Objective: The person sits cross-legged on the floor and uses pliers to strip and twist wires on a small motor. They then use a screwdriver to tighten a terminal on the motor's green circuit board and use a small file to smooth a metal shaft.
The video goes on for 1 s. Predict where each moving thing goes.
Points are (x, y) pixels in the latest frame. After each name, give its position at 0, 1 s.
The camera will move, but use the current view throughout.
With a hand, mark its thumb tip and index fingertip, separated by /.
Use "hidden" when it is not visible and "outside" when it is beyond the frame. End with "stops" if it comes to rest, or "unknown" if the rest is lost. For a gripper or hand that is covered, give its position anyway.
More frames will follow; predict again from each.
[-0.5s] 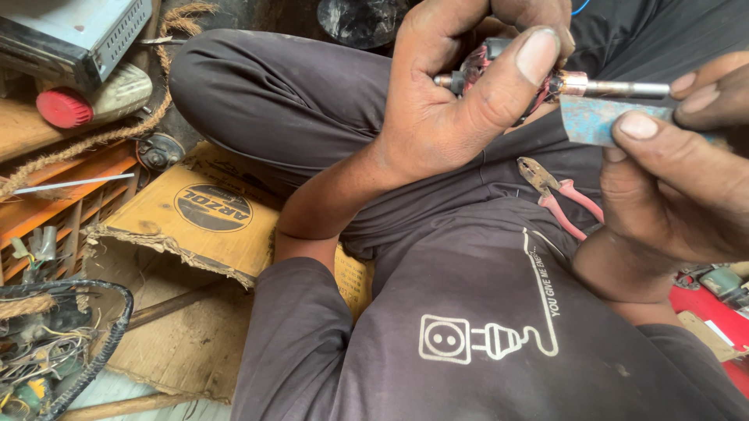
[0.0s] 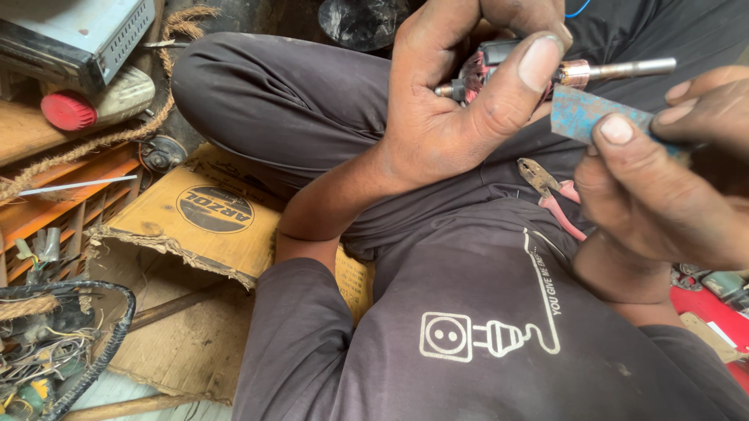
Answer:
small motor armature with metal shaft: (552, 72) (524, 25)
flat blue blade file: (597, 119) (694, 32)
left hand: (544, 49)/(545, 38) (543, 2)/(530, 10)
right hand: (586, 162)/(602, 141) (633, 91)/(670, 41)

